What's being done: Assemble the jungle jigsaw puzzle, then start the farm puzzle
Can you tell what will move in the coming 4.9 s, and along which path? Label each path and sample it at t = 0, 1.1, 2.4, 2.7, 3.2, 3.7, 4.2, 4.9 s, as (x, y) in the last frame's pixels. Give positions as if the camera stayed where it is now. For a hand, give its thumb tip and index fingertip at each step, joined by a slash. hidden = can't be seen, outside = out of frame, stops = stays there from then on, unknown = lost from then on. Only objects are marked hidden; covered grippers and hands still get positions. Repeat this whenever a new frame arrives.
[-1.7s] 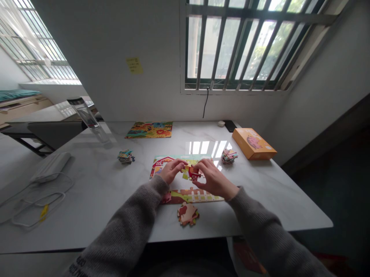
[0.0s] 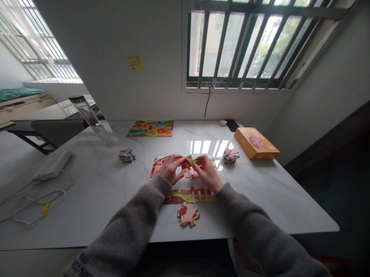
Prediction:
red and green barn puzzle piece: (188, 162) (187, 170) (168, 165) (186, 164) (178, 166) stops
left hand: (183, 168)/(187, 157) (156, 170)/(162, 165) (157, 169)/(161, 167) (157, 169)/(161, 166) (162, 169)/(165, 165) (174, 171)/(179, 164) stops
right hand: (194, 163)/(196, 162) (194, 173)/(191, 168) (174, 168)/(172, 164) (188, 164)/(185, 161) (183, 169)/(182, 167) (182, 169)/(181, 166) (182, 169)/(180, 164) (191, 169)/(187, 167)

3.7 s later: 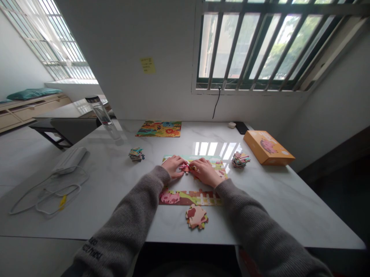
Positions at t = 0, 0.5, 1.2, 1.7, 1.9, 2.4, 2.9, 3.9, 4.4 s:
pink and brown cow puzzle piece: (196, 215) (196, 215) (196, 215) (196, 215) (196, 215) (196, 215) (194, 215) (192, 162) (194, 163)
left hand: (182, 172)/(187, 165) (183, 172)/(186, 165) (184, 170)/(189, 166) (187, 168)/(190, 167) (187, 169)/(190, 167) (186, 171)/(190, 167) (185, 171)/(190, 167) (190, 164)/(188, 164) (188, 165)/(189, 157)
right hand: (190, 171)/(189, 167) (190, 171)/(188, 165) (199, 170)/(195, 169) (199, 171)/(194, 168) (199, 172)/(194, 168) (199, 215)/(192, 209) (205, 222)/(193, 218) (197, 171)/(191, 162) (200, 162)/(201, 164)

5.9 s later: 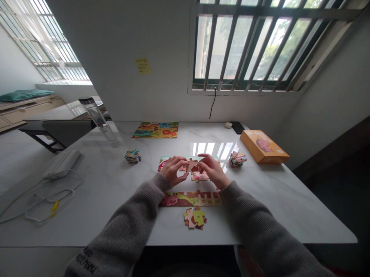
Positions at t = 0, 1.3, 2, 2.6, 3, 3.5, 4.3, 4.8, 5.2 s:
pink and brown cow puzzle piece: (193, 166) (198, 187) (208, 187) (210, 186) (212, 186) (211, 185) (212, 182) (210, 179) (211, 174)
left hand: (187, 171)/(188, 165) (189, 178)/(193, 177) (200, 182)/(202, 181) (208, 190)/(205, 185) (208, 190)/(207, 184) (208, 191)/(210, 179) (207, 187)/(213, 177) (210, 177)/(210, 172) (211, 177)/(208, 178)
right hand: (200, 162)/(199, 156) (204, 191)/(199, 186) (216, 192)/(212, 186) (217, 187)/(214, 184) (218, 189)/(215, 181) (215, 190)/(214, 181) (216, 190)/(218, 182) (215, 181)/(215, 182) (216, 178)/(216, 180)

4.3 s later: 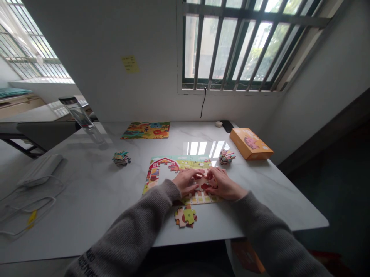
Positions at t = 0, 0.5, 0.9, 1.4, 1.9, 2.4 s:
pink and brown cow puzzle piece: (203, 181) (201, 178) (202, 173) (202, 180) (204, 175) (206, 182)
left hand: (198, 186)/(203, 175) (200, 175)/(200, 171) (201, 175)/(198, 177) (200, 176)/(201, 171) (199, 181)/(202, 172) (199, 189)/(200, 186)
right hand: (206, 188)/(208, 180) (204, 179)/(205, 180) (206, 177)/(206, 179) (206, 177)/(209, 182) (209, 172)/(206, 177) (207, 175)/(209, 183)

